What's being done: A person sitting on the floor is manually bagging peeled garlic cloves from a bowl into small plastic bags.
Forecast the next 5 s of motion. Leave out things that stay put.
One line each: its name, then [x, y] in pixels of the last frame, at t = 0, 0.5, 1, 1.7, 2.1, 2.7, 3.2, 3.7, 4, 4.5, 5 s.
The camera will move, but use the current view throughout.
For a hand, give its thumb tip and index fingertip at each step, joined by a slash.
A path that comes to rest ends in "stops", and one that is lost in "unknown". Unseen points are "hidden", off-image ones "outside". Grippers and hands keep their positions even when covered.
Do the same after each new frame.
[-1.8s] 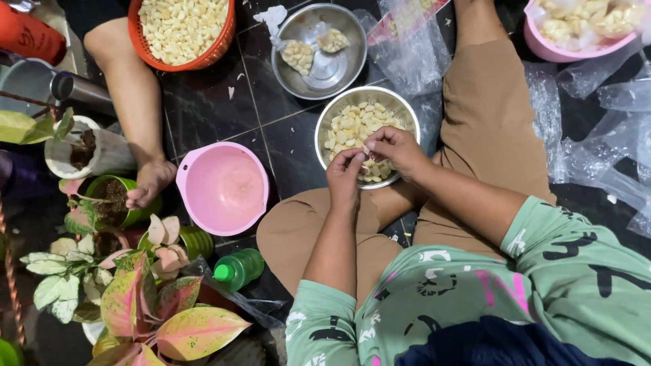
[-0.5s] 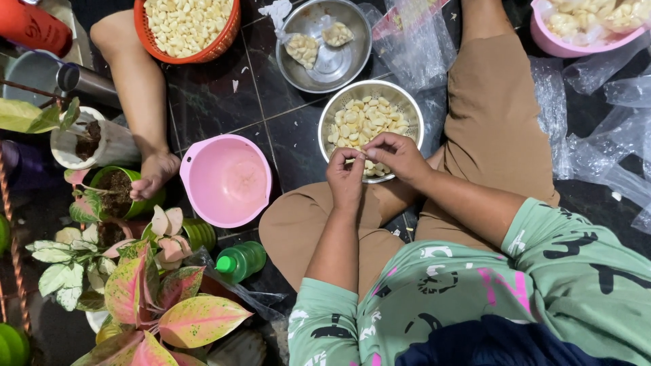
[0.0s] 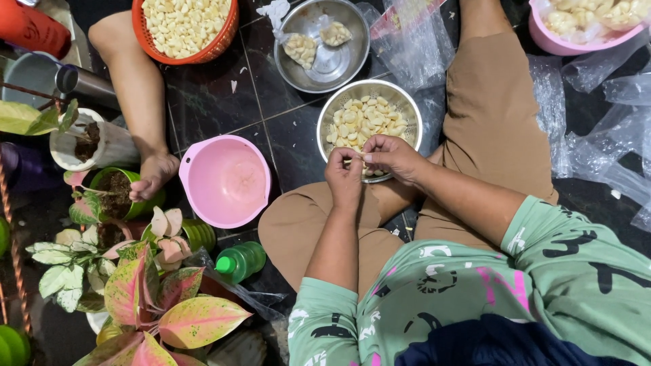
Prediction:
pale garlic clove: [363, 157] [372, 147] [365, 155] [365, 158] [363, 159] [361, 157] [374, 142] [364, 150] stops
left hand: [357, 157]/[356, 158] [309, 154]/[298, 145] [360, 158]/[359, 153] [361, 162]/[360, 158] [360, 162]/[359, 159] [359, 158]/[358, 157] [323, 152]/[309, 147] [362, 154]/[360, 149] [361, 158]/[360, 153] [362, 157]/[362, 154] [357, 154]/[358, 154]
right hand: [365, 157]/[365, 150] [371, 147]/[374, 137] [369, 157]/[370, 146] [368, 156]/[369, 151] [366, 156]/[367, 151] [367, 150]/[365, 148] [373, 138]/[372, 137] [367, 148]/[368, 142] [367, 149]/[369, 145] [368, 145]/[366, 144] [365, 160]/[362, 149]

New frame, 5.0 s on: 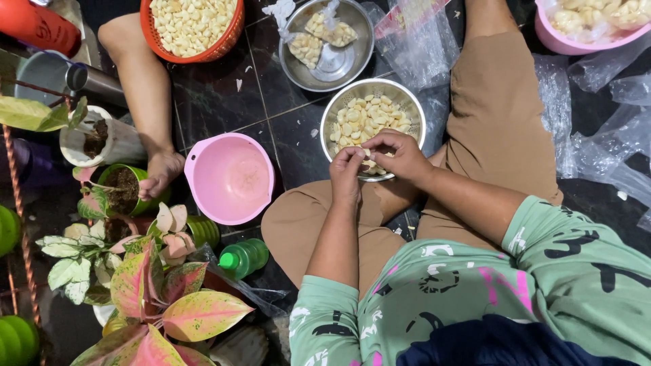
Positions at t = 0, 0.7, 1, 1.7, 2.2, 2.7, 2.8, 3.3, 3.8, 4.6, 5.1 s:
small clear plastic bag of garlic: [343, 36] [343, 36] [343, 36] [343, 36] [343, 36] [343, 36] [343, 36] [343, 36] [331, 32] [379, 153] [376, 158]
pale garlic clove: [366, 153] [371, 145] [369, 148] [368, 153] [369, 155] [380, 135] [382, 131] hidden hidden hidden hidden
left hand: [361, 152]/[361, 151] [308, 149]/[316, 153] [350, 148]/[350, 147] [367, 157]/[365, 153] [365, 160]/[365, 158] [324, 149]/[327, 153] [297, 151]/[301, 158] [303, 135]/[316, 140] [309, 137]/[320, 136] [372, 147]/[370, 145] [366, 154]/[369, 151]
right hand: [368, 158]/[365, 147] [373, 147]/[371, 139] [372, 149]/[369, 141] [373, 151]/[372, 144] [372, 153]/[371, 149] [379, 134]/[376, 131] [381, 133]/[379, 131] [354, 84]/[352, 70] [328, 41]/[325, 29] [386, 155]/[384, 134] [376, 160]/[375, 153]

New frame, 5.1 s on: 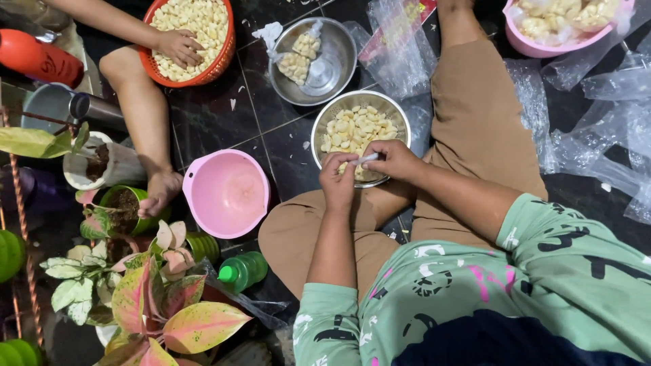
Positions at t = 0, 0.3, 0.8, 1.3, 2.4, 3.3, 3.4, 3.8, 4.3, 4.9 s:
small clear plastic bag of garlic: [365, 166] [356, 162] [373, 161] [379, 169] [388, 172] [394, 182] [392, 183] [331, 157] [312, 142] [358, 158]
left hand: [355, 162]/[357, 159] [333, 161]/[331, 159] [381, 176]/[368, 153] [373, 171]/[376, 160] [379, 169]/[386, 159] [382, 179]/[394, 181] [380, 179]/[387, 175] [315, 163]/[306, 158] [303, 155]/[278, 130] [358, 173]/[349, 149]
right hand: [366, 169]/[364, 162] [367, 164]/[367, 159] [373, 139]/[376, 149] [371, 150]/[371, 144] [389, 148]/[387, 141] [424, 87]/[418, 87] [438, 82]/[438, 83] [418, 105]/[421, 101] [384, 132]/[385, 127] [367, 164]/[363, 141]

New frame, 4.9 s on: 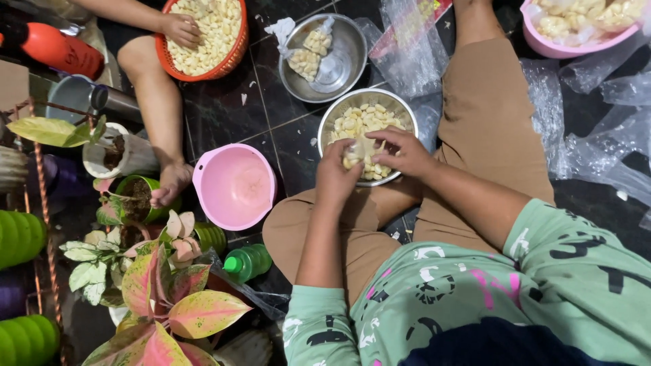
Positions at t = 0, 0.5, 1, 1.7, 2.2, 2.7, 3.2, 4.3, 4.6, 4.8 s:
small clear plastic bag of garlic: [363, 153] [370, 156] [367, 160] [353, 130] [390, 55] [409, 56] stops
pale garlic clove: hidden hidden hidden hidden hidden hidden [354, 146] [368, 160] stops
left hand: [363, 167]/[354, 144] [356, 159]/[353, 153] [350, 156]/[348, 155] [326, 155]/[324, 142] [361, 168]/[367, 158] [349, 163]/[353, 142] [353, 150]/[351, 142] [361, 158]/[361, 158] [358, 156]/[360, 157] [361, 155]/[362, 146]
right hand: [372, 159]/[369, 136] [380, 142]/[380, 139] [366, 159]/[360, 143] [348, 110]/[348, 109] [439, 25]/[438, 22] [447, 73]/[438, 68] [415, 114]/[413, 93] [370, 161]/[367, 152] [372, 157]/[370, 152] [373, 156]/[370, 153]

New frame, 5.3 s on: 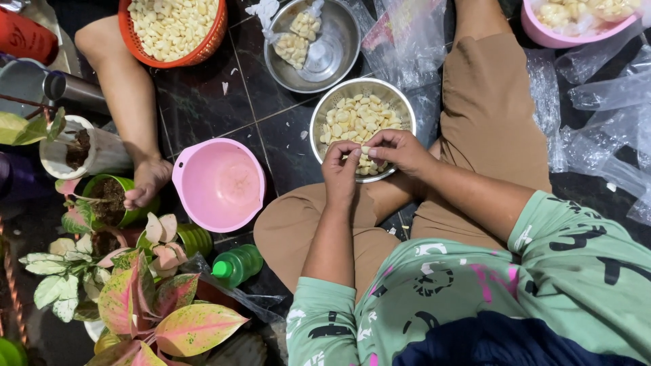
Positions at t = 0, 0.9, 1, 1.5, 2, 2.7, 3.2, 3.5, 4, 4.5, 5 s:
pale garlic clove: [366, 150] [381, 133] [383, 132] [386, 124] hidden hidden hidden hidden hidden hidden hidden
left hand: [359, 148]/[358, 147] [341, 146]/[341, 145] [330, 145]/[328, 143] [292, 155]/[271, 146] [342, 131]/[343, 124] [342, 130]/[341, 131] [348, 139]/[346, 131] [358, 142]/[356, 142] [334, 135]/[336, 135] [332, 137]/[331, 133] [353, 141]/[357, 129]
right hand: [370, 153]/[369, 146] [380, 131]/[378, 131] [382, 129]/[381, 129] [385, 122]/[387, 117] [376, 160]/[362, 153] [375, 158]/[369, 153] [386, 129]/[380, 119] [387, 125]/[382, 118] [387, 126]/[382, 119] [384, 126]/[379, 120] [376, 146]/[372, 138]

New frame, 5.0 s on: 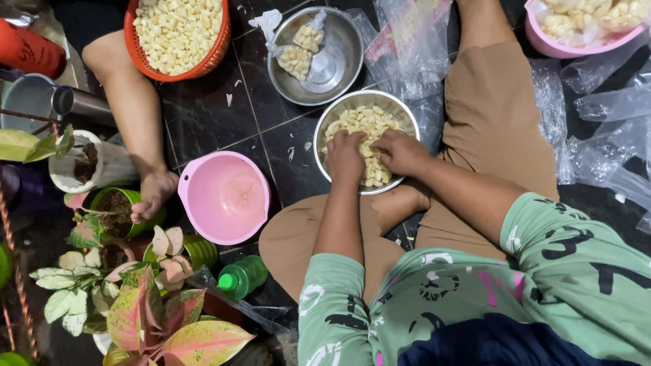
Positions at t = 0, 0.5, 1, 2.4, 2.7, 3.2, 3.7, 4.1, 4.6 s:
small clear plastic bag of garlic: [309, 37] [309, 37] [307, 36] [381, 172] [401, 180] [398, 198] [398, 195] [440, 141] [409, 143]
left hand: [357, 152]/[361, 139] [354, 153]/[359, 151] [349, 143]/[354, 141] [370, 155]/[384, 150] [391, 166]/[400, 148] [396, 186]/[392, 186] [335, 189]/[325, 183] [294, 182]/[284, 181] [369, 162]/[363, 149]
right hand: [380, 157]/[375, 149] [350, 95]/[346, 84] [325, 42]/[324, 37] [470, 121]/[457, 103] [403, 181]/[402, 180] [395, 203]/[388, 196] [404, 187]/[398, 186] [441, 141]/[442, 134] [408, 153]/[407, 123]

